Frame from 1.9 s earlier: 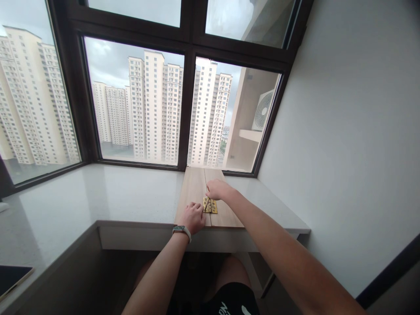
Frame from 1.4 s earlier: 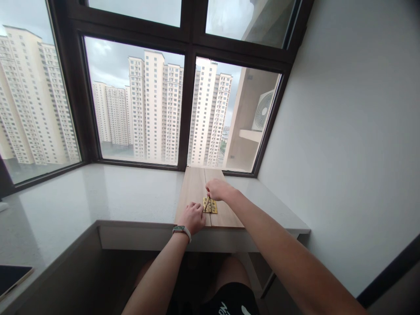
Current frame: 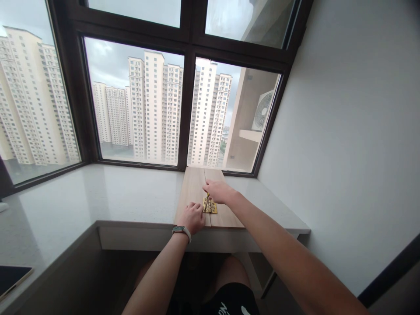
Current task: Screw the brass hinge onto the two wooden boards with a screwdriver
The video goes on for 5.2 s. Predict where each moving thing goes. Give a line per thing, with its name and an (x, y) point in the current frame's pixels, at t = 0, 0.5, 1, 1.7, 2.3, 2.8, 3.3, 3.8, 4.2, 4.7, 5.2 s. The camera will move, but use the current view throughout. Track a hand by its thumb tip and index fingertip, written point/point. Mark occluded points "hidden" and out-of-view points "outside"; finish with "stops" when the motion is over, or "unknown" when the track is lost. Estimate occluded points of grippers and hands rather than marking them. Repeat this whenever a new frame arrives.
yellow and black screwdriver: (208, 194) (208, 194) (209, 195) (209, 196) (209, 195) (210, 195) (208, 196) (214, 186) stops
left hand: (204, 214)/(204, 214) (204, 214)/(204, 213) (204, 214)/(205, 213) (204, 214)/(205, 213) (204, 214)/(205, 213) (204, 214)/(204, 214) (204, 214)/(205, 213) (204, 214)/(205, 213) (204, 214)/(205, 213) (204, 214)/(205, 213) (204, 215)/(205, 200)
right hand: (210, 198)/(207, 193) (211, 197)/(211, 195) (214, 197)/(210, 193) (209, 197)/(211, 193) (212, 193)/(211, 196) (214, 198)/(212, 194) (211, 194)/(210, 197) (217, 186)/(216, 187) (218, 191)/(218, 190) (217, 186)/(217, 189) (215, 187)/(214, 186)

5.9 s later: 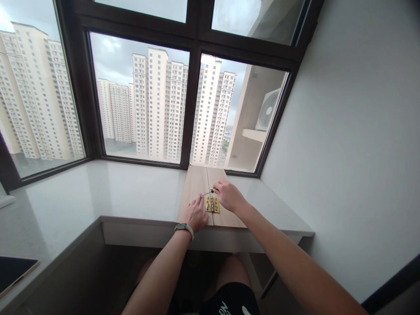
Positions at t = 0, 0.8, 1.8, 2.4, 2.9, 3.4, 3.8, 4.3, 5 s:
yellow and black screwdriver: (213, 191) (219, 192) (215, 191) (215, 193) (214, 194) (216, 198) (216, 194) (217, 191) (228, 189)
small metal screw: (201, 196) (204, 197) (205, 199) hidden hidden hidden hidden hidden (219, 205)
left hand: (207, 212)/(205, 196) (206, 212)/(208, 196) (206, 212)/(209, 197) (205, 212)/(208, 199) (205, 212)/(209, 199) (205, 213)/(209, 200) (205, 213)/(210, 199) (205, 213)/(212, 200) (208, 213)/(212, 206)
right hand: (215, 189)/(214, 191) (222, 191)/(219, 191) (217, 190)/(215, 188) (216, 194)/(213, 191) (216, 196)/(212, 192) (216, 200)/(215, 196) (215, 196)/(215, 191) (215, 192)/(215, 191) (228, 186)/(229, 183)

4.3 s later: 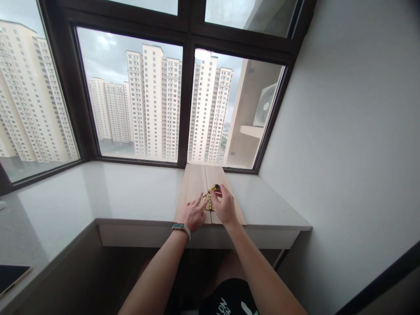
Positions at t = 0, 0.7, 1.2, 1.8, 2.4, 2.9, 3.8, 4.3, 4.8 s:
yellow and black screwdriver: (214, 189) (225, 187) (224, 189) (222, 187) (216, 186) (215, 185) (221, 192) stops
left hand: (203, 211)/(209, 198) (205, 211)/(210, 204) (205, 211)/(210, 203) (204, 211)/(208, 202) (204, 211)/(206, 209) (204, 211)/(207, 208) (207, 211)/(208, 209) (212, 217)/(208, 209) (212, 218)/(208, 209)
right hand: (212, 190)/(212, 189) (225, 184)/(226, 181) (223, 186)/(224, 183) (220, 185)/(221, 184) (215, 185)/(214, 178) (213, 185)/(212, 178) (227, 193)/(221, 191) stops

